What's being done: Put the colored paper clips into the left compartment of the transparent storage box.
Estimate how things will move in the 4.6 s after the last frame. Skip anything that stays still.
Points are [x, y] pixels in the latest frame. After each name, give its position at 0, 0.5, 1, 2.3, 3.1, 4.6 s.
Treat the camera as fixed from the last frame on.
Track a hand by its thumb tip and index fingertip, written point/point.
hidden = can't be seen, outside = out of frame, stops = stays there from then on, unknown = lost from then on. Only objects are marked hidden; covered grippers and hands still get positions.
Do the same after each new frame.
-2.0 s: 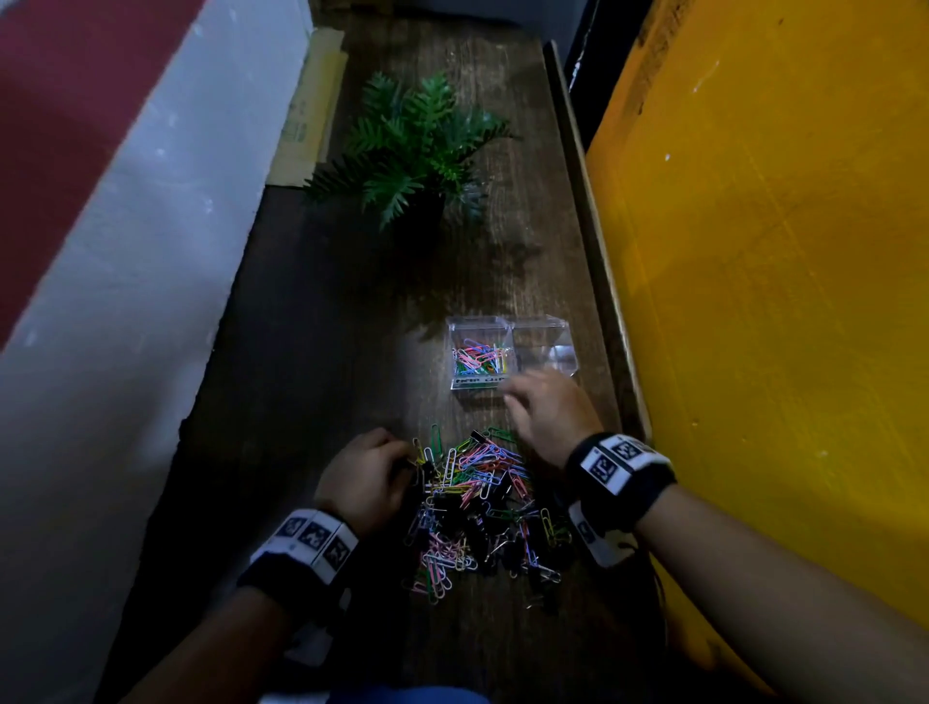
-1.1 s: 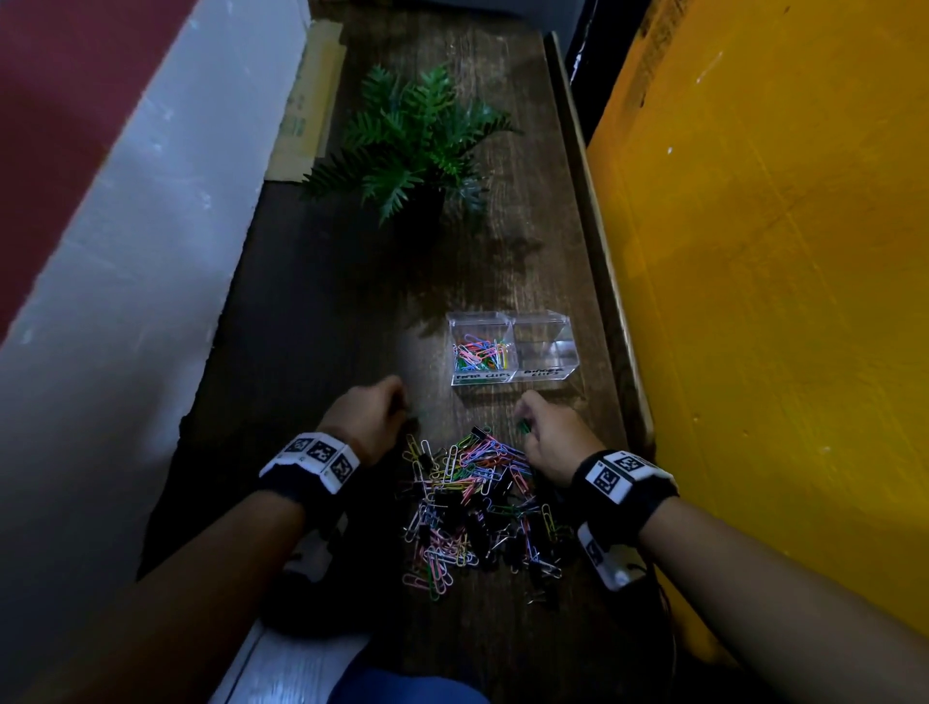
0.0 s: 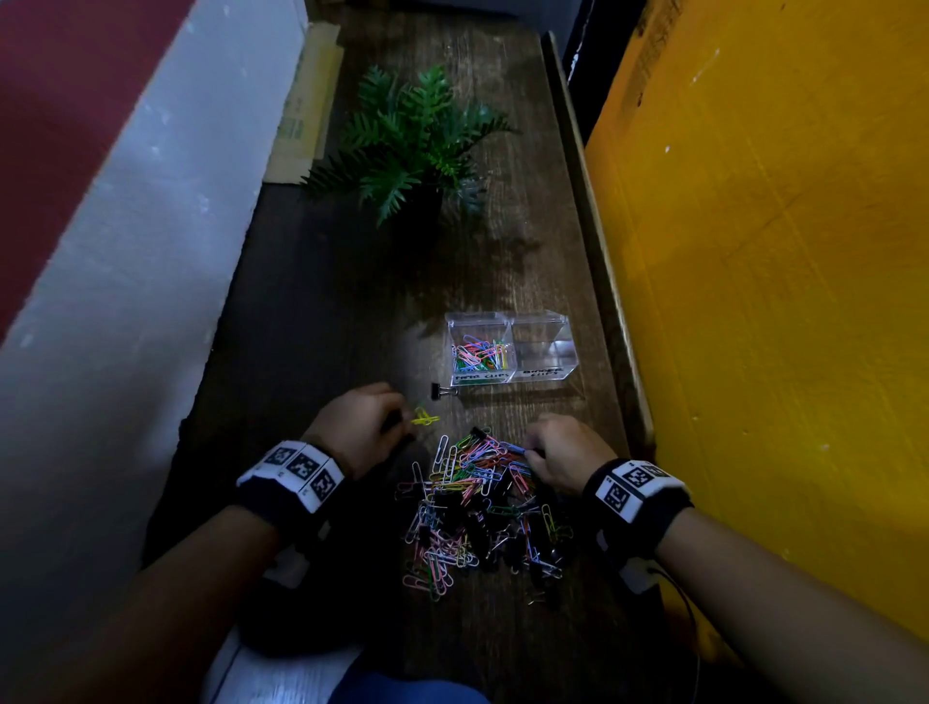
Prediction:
pile of colored paper clips and binder clips: [478, 508] [478, 508] [478, 508] [476, 483] [478, 497] [478, 497]
yellow paper clips: [424, 418] [486, 351] [476, 362] hidden hidden hidden
blue paper clip: [514, 449] [522, 398] [474, 347] hidden hidden hidden
white paper clip: hidden hidden hidden [400, 447] [413, 441] [444, 342]
pink paper clip: hidden hidden hidden hidden [488, 431] [477, 336]
left hand: [407, 426]/[405, 427] [474, 343]/[472, 345] [455, 375]/[458, 368] [428, 532]/[439, 493] [405, 448]/[411, 427] [432, 351]/[445, 338]
right hand: [525, 451]/[527, 454] [537, 408]/[540, 413] [488, 347]/[489, 351] [482, 517]/[483, 495] [482, 458]/[485, 460] [488, 343]/[485, 342]

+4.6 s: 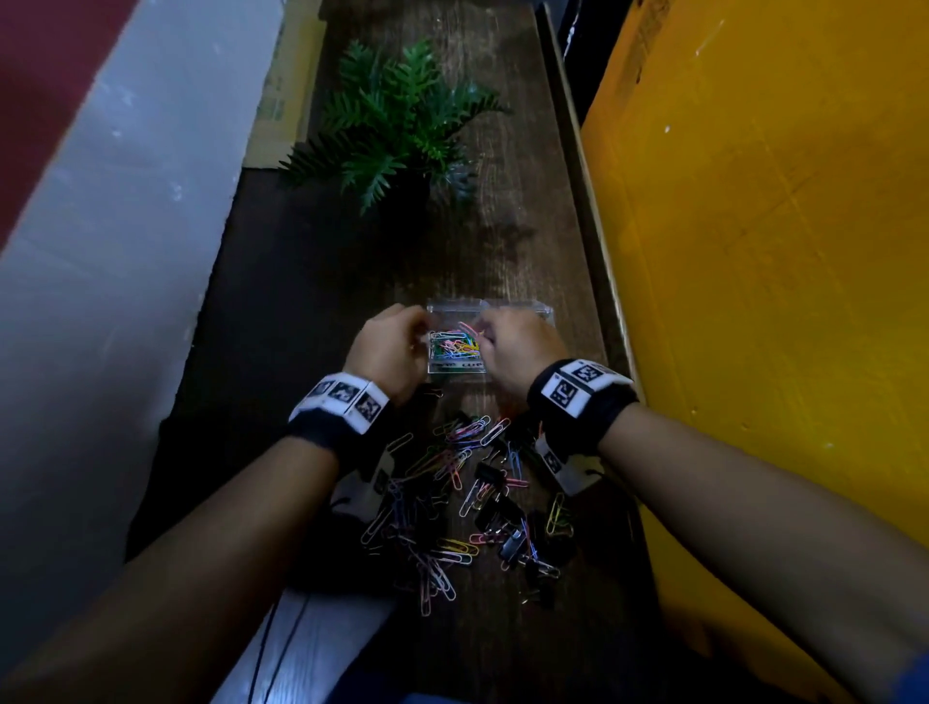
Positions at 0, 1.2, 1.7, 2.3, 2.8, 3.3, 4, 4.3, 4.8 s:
pink paper clips: [425, 595] hidden [414, 571] [455, 386] [461, 338] hidden hidden hidden hidden
pink paper clip: hidden hidden hidden hidden hidden hidden [388, 616] [397, 612] [397, 582]
white paper clip: hidden hidden hidden hidden hidden [451, 582] [481, 616] [474, 624] hidden
left hand: [422, 346]/[435, 332] [438, 598]/[416, 582] [414, 568]/[411, 555] [450, 397]/[453, 403] [450, 377]/[463, 348] [391, 508]/[399, 500] [373, 668]/[372, 661] [392, 625]/[390, 595] [393, 618]/[390, 582]
right hand: [480, 337]/[476, 336] [452, 600]/[465, 576] [469, 545]/[475, 546] [500, 486]/[497, 486] [487, 351]/[472, 348] [474, 410]/[464, 408] [477, 669]/[484, 656] [484, 616]/[469, 594] [466, 539]/[458, 536]

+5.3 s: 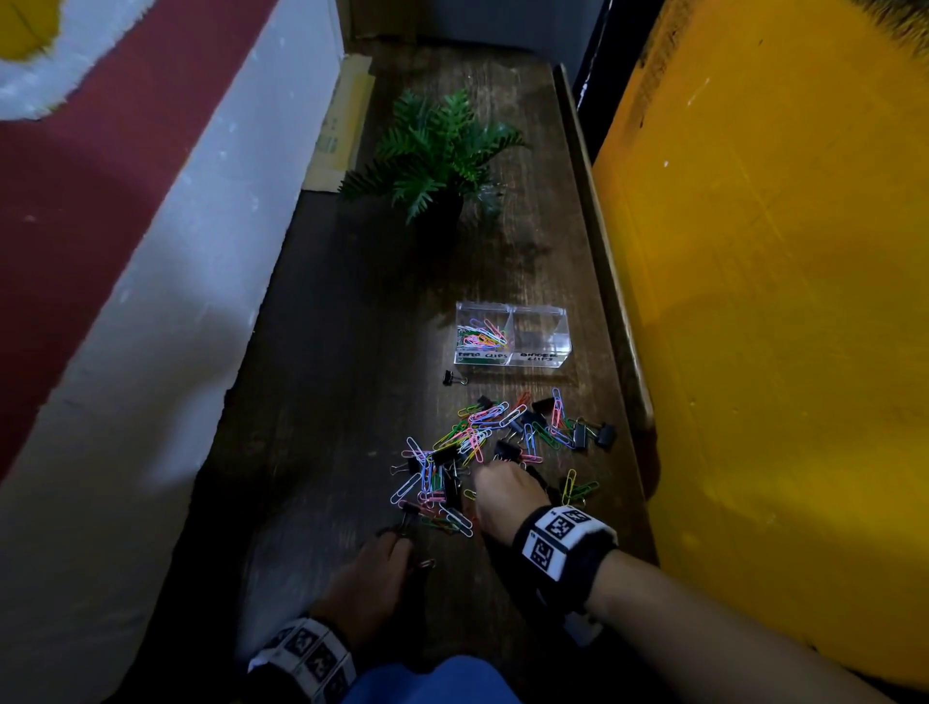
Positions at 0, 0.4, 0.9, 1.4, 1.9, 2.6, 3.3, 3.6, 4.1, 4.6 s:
pink paper clip: [427, 505] [428, 482] [485, 328] hidden hidden hidden hidden hidden hidden hidden
white paper clips: hidden hidden hidden [457, 517] [457, 517] [466, 545] [457, 545] [454, 541] [443, 549] [431, 544]
green paper clip: hidden hidden hidden [424, 559] [427, 562] [441, 570] hidden hidden hidden hidden
left hand: [419, 561]/[416, 550] [426, 483]/[423, 487] [481, 323]/[481, 325] [399, 434]/[410, 424] [416, 593]/[410, 581] [427, 582]/[423, 574] [427, 561]/[435, 536] [420, 581]/[424, 560] [414, 587]/[421, 566] [405, 598]/[413, 589]
right hand: [489, 489]/[488, 490] [490, 493]/[482, 488] [488, 467]/[481, 471] [482, 315]/[480, 313] [466, 475]/[463, 473] [488, 592]/[490, 586] [476, 542]/[469, 530] [456, 554]/[461, 543] [469, 550]/[469, 540] [447, 541]/[454, 545]

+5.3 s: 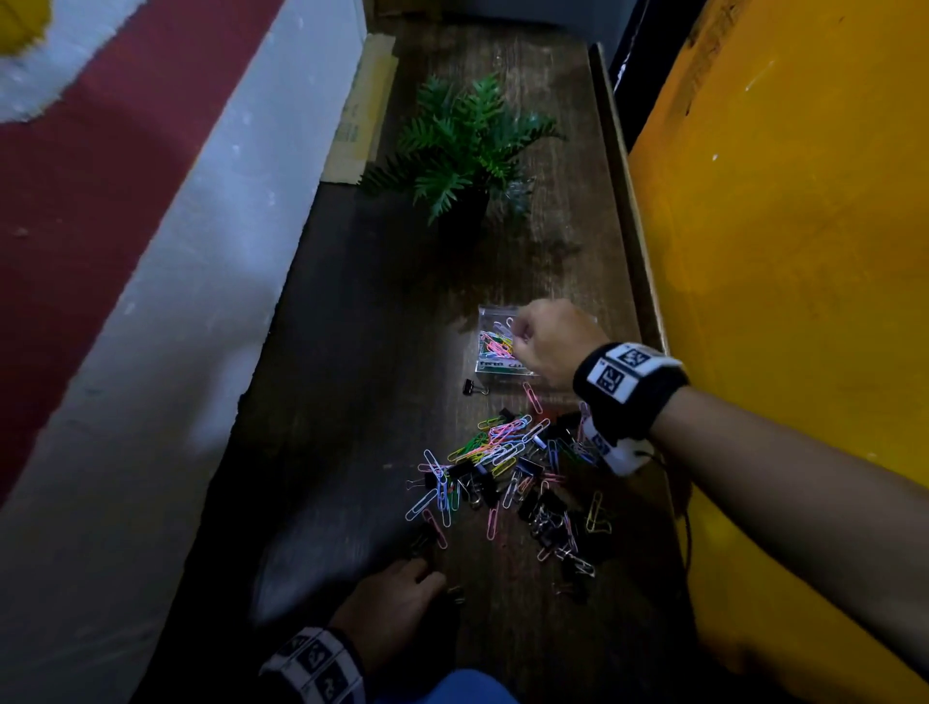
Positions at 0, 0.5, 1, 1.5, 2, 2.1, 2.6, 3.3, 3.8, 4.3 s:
green paper clip: [454, 591] [496, 451] [531, 334] hidden hidden hidden hidden hidden hidden hidden
red paper clip: [492, 524] [492, 530] [491, 535] [491, 541] [480, 562] [479, 562] [539, 543] [513, 564] [496, 578] [489, 575]
pink paper clip: hidden hidden hidden [437, 533] [420, 556] [416, 558] [424, 535] [425, 539] [429, 521] [426, 507]
left hand: [444, 605]/[445, 583] [481, 403]/[487, 407] [509, 361]/[525, 342] [415, 584]/[432, 549] [411, 620]/[415, 596] [416, 612]/[409, 590] [414, 563]/[423, 537] [419, 572]/[410, 568] [420, 522]/[415, 524] [426, 509]/[419, 502]
right hand: [514, 340]/[518, 348] [546, 358]/[537, 348] [527, 535]/[513, 513] [501, 597]/[496, 582] [498, 567]/[482, 549] [497, 565]/[482, 545] [531, 545]/[529, 534] [499, 588]/[481, 565] [491, 589]/[488, 563] [500, 583]/[487, 546]

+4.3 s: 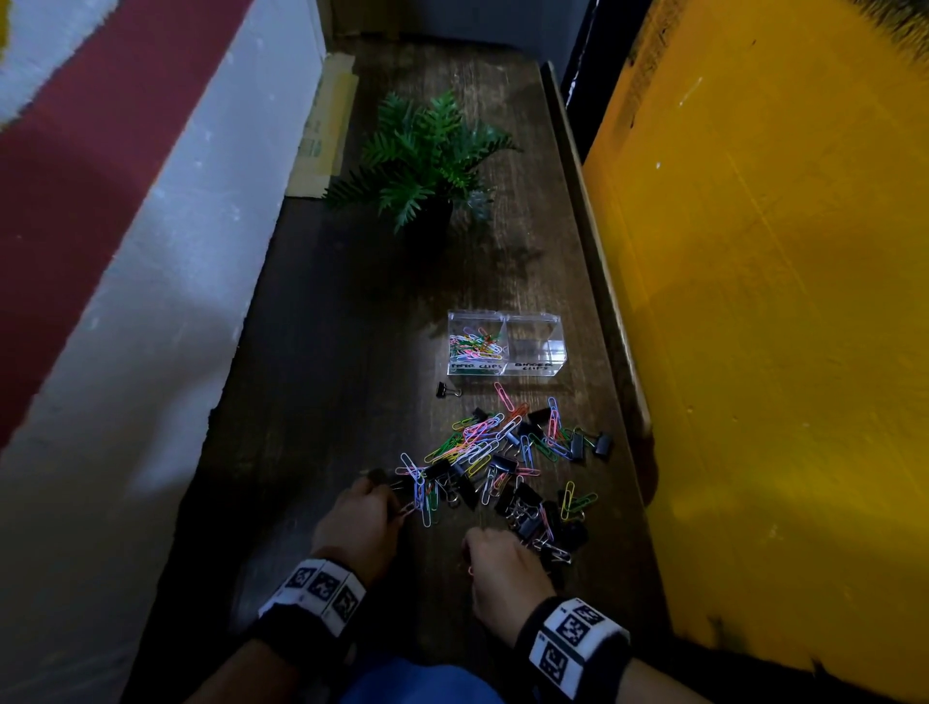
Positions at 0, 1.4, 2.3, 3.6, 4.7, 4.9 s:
red paper clip: [470, 570] [489, 348] hidden hidden hidden hidden
pink paper clip: [405, 509] [460, 345] hidden hidden hidden hidden
pink and white paper clips: hidden hidden hidden [406, 439] [407, 480] [432, 413]
red paper clip: hidden hidden hidden [438, 519] [470, 516] [471, 503]
left hand: [405, 511]/[398, 504] [453, 353]/[462, 342] [366, 557]/[382, 522] [391, 465]/[410, 455] [401, 491]/[402, 488] [416, 435]/[418, 431]
right hand: [481, 577]/[466, 542] [495, 352]/[493, 353] [442, 599]/[432, 559] [474, 524]/[458, 512] [467, 523]/[464, 520] [479, 512]/[475, 508]

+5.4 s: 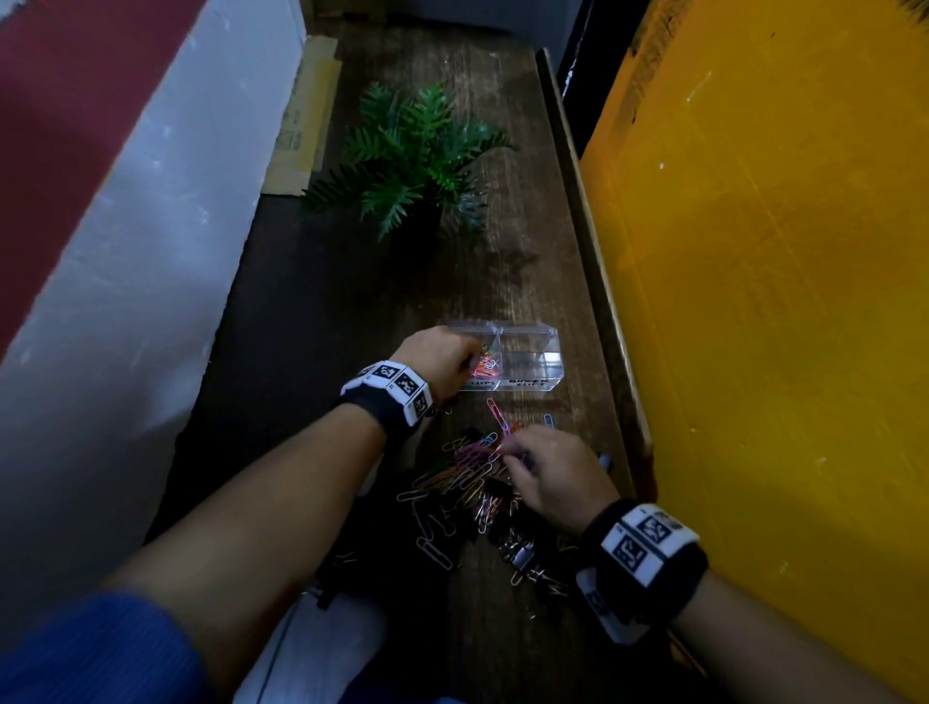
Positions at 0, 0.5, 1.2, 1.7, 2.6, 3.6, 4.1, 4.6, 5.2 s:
red paper clip: [504, 449] [472, 360] hidden hidden hidden hidden hidden hidden hidden
pale paper clips: hidden hidden hidden [421, 521] [411, 555] [405, 483] [410, 472] [468, 362] hidden
white paper clip: [434, 553] [434, 553] [432, 560] [440, 571] [444, 580] [432, 564] [435, 586] [490, 464] [461, 359]
left hand: [464, 364]/[468, 368] [389, 471]/[398, 465] [405, 571]/[427, 519] [403, 602]/[422, 546] [404, 553]/[395, 548] [405, 486]/[404, 476] [403, 478]/[395, 476] [464, 365]/[470, 361] [440, 521]/[434, 486]
right hand: [505, 462]/[503, 461] [477, 363]/[471, 362] [450, 664]/[440, 615] [449, 651]/[442, 605] [470, 581]/[460, 561] [449, 584]/[437, 557] [458, 596]/[446, 569] [496, 474]/[491, 465] [468, 364]/[463, 354]

